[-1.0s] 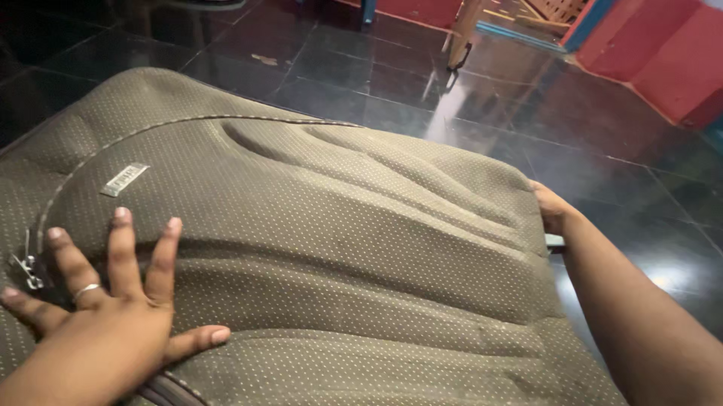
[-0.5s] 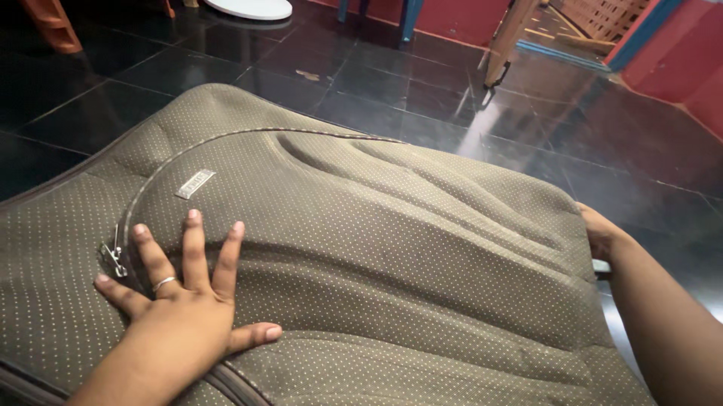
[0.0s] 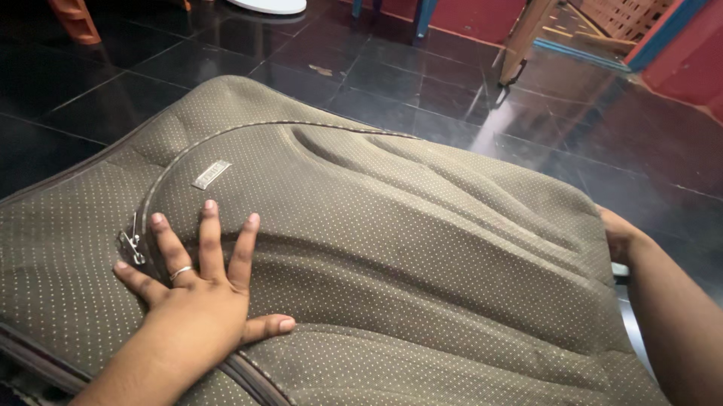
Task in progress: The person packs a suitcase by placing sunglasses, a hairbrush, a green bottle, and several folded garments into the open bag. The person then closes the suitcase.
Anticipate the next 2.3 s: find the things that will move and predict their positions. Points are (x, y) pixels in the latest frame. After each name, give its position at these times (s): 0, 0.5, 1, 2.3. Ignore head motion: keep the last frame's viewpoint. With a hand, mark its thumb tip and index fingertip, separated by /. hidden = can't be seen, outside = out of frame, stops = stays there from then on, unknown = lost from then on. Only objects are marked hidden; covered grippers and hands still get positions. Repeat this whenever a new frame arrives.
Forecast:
right hand: (559, 208)/(543, 208) (562, 202)/(544, 207) (565, 203)/(560, 200) (617, 271)/(609, 264)

